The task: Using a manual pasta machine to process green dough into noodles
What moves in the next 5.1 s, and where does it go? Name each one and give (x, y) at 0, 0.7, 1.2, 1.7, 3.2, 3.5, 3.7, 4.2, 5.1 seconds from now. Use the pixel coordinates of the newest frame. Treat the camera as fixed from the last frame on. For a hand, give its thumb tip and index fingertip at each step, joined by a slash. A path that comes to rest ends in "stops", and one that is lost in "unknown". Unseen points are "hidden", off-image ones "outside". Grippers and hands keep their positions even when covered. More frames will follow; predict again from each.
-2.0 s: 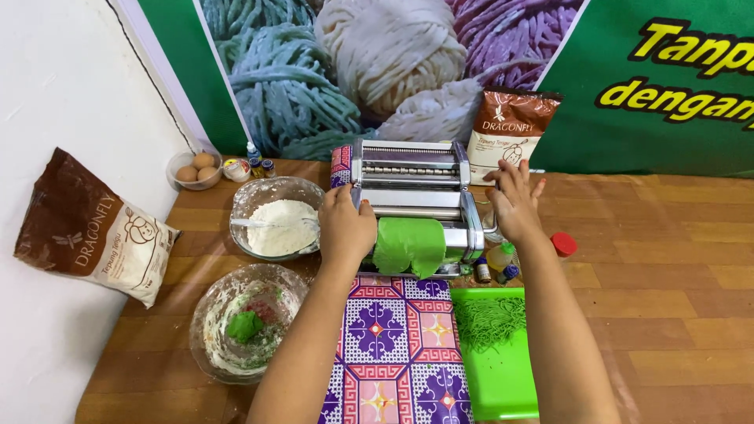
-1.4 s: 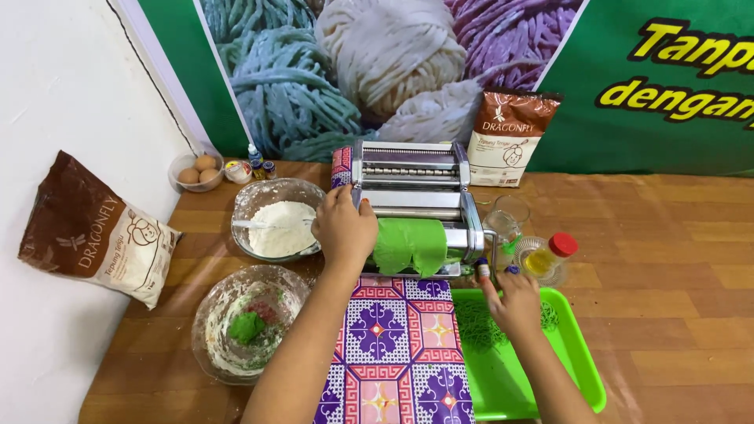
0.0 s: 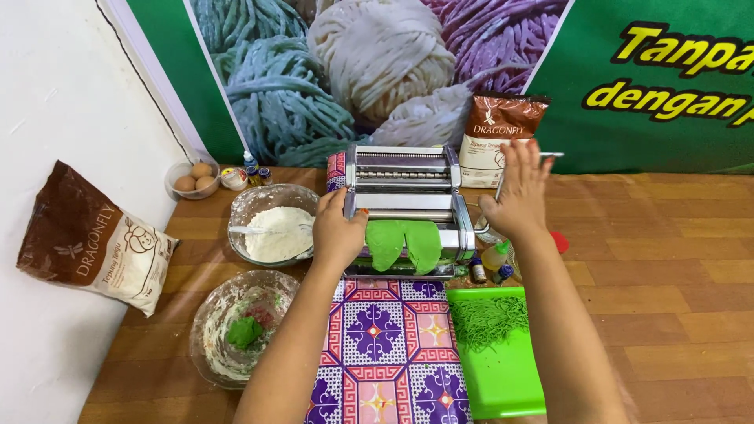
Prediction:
metal pasta machine crank handle: (501, 183) (483, 237) (496, 271) (509, 250) (482, 230) (486, 254) (496, 268) (514, 239) (482, 237)
right hand: (486, 198)/(504, 146) (491, 233)/(474, 226) (489, 302)/(514, 317) (543, 243)/(556, 291) (478, 235)/(479, 211) (471, 277)/(487, 278) (491, 301)/(514, 315) (560, 219)/(562, 257) (487, 242)/(487, 241)

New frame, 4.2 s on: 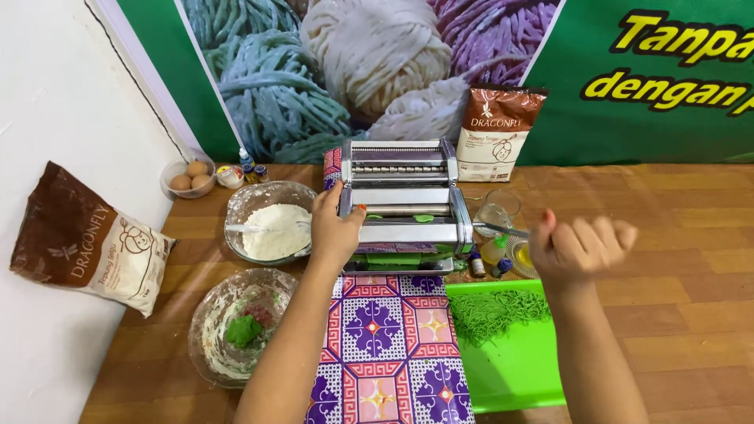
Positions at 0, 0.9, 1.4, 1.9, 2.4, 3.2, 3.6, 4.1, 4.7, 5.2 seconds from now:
green dough sheet: (398, 259) (398, 259) (398, 259) (398, 259) (396, 260) (395, 261) (395, 261) (395, 262) (399, 285) (397, 286)
metal pasta machine crank handle: (510, 232) (480, 231) (485, 253) stops
left hand: (360, 207)/(339, 183) (361, 213)/(339, 184) (364, 215)/(338, 184) (359, 279)/(360, 265) (370, 276)/(372, 266) (370, 273)/(367, 265) (370, 266)/(369, 264) (369, 268)/(370, 264) (381, 297)/(383, 290) (375, 297)/(385, 282)
right hand: (556, 211)/(559, 249) (485, 236)/(485, 234) (478, 272)/(490, 261) (415, 301)/(418, 280) (409, 301)/(418, 266) (414, 290)/(418, 266) (411, 292)/(417, 267) (414, 289)/(414, 273) (422, 295)/(422, 284) (417, 299)/(417, 282)

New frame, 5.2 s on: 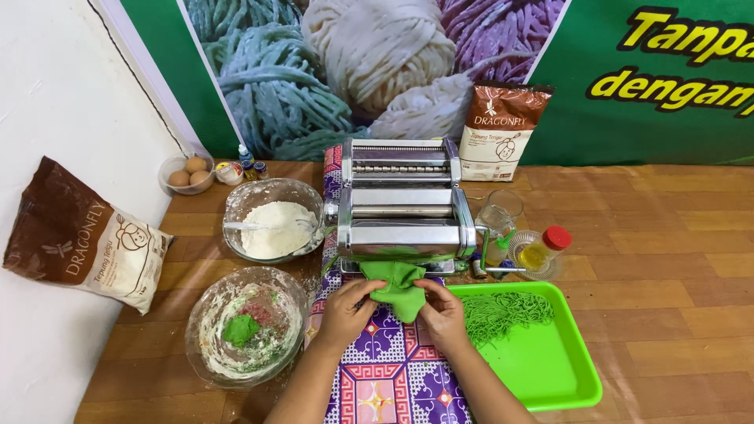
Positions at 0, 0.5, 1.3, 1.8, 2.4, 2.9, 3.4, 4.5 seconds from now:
green dough sheet: (396, 289) (397, 315) (396, 326) (403, 315) (395, 318) (395, 316) (395, 316) (404, 311)
left hand: (373, 298)/(384, 283) (380, 295)/(382, 290) (389, 307)/(390, 292) (391, 317)/(369, 324) (327, 270)/(334, 302) (325, 195)/(335, 213) (312, 211)/(327, 242) (397, 318)/(397, 321)
right hand: (416, 300)/(416, 283) (415, 298)/(416, 301) (408, 302)/(413, 317) (417, 296)/(418, 308) (416, 295)/(419, 313) (417, 292)/(423, 311) (417, 293)/(421, 310) (439, 292)/(423, 289)

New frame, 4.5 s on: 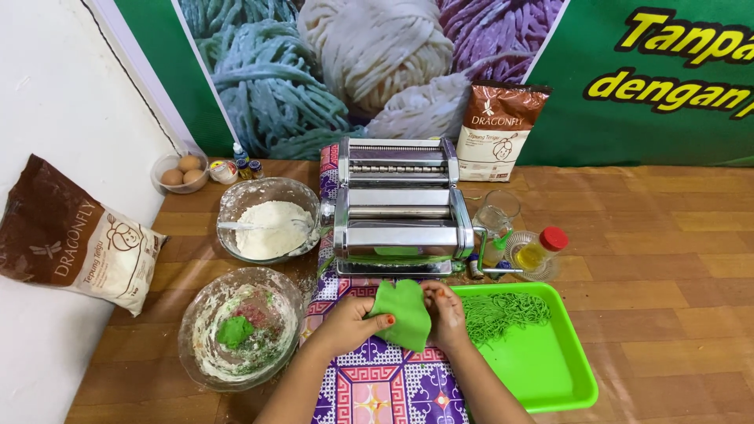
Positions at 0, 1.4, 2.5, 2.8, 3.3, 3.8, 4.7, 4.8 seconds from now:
green dough sheet: (402, 313) (399, 253) (401, 257) (404, 252) stops
metal pasta machine crank handle: (482, 256) (482, 256) hidden hidden (493, 264) (507, 253) stops
left hand: (394, 320)/(394, 323) (401, 247)/(402, 245) (397, 246)/(386, 218) (397, 242)/(386, 218) (398, 243)/(389, 211) (401, 244)/(379, 206) (397, 259)/(385, 216) (398, 260)/(384, 216)
right hand: (437, 293)/(420, 291) (426, 234)/(414, 205) (416, 221)/(406, 217) (447, 213)/(425, 193) (482, 299)/(497, 277) (538, 264)/(559, 268) (536, 265)/(547, 268) (536, 264)/(547, 266)

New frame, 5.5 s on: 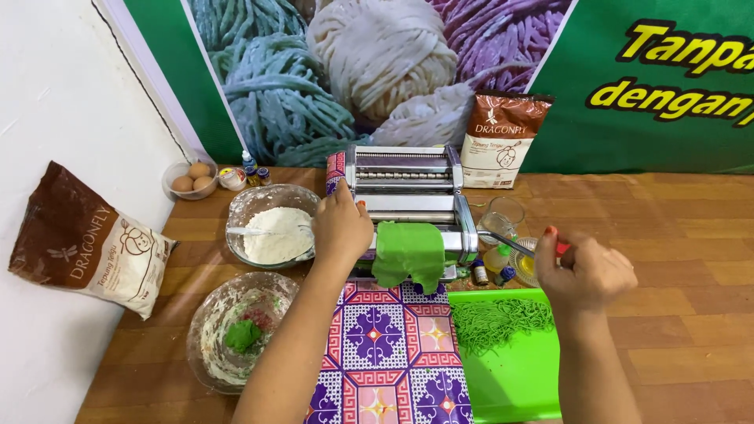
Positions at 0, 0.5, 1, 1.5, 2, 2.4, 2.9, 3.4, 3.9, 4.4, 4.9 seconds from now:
metal pasta machine crank handle: (511, 243) (505, 220) (489, 219) (489, 255) (506, 261) (514, 241) (513, 190) (488, 235) (503, 274) (513, 241) (502, 217)
left hand: (358, 204)/(341, 180) (360, 209)/(342, 183) (362, 206)/(343, 181) (356, 207)/(321, 179) (357, 202)/(341, 183) (359, 206)/(340, 180) stops
right hand: (559, 226)/(563, 241) (529, 169)/(546, 169) (486, 204)/(474, 195) (478, 277)/(486, 280) (516, 285)/(545, 323) (563, 215)/(567, 258) (498, 183)/(518, 154) (493, 239)/(484, 233) (496, 317)/(528, 326) (541, 222)/(571, 267) (509, 183)/(531, 162)

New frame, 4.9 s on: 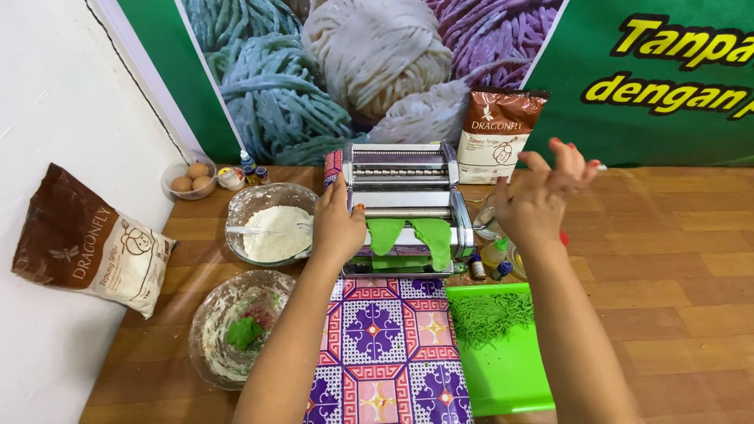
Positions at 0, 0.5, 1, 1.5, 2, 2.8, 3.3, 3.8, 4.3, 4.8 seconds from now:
metal pasta machine crank handle: (497, 212) (485, 218) (483, 242) (495, 261) (511, 246) (484, 219) (488, 256) (508, 249) (495, 224) (484, 240)
right hand: (503, 179)/(524, 158) (477, 203)/(470, 198) (480, 256)/(479, 247) (507, 297)/(506, 313) (565, 233)/(555, 277) (483, 203)/(481, 197) (484, 286)/(493, 290) (541, 255)/(552, 296) (525, 201)/(530, 189) (494, 239)/(476, 268)

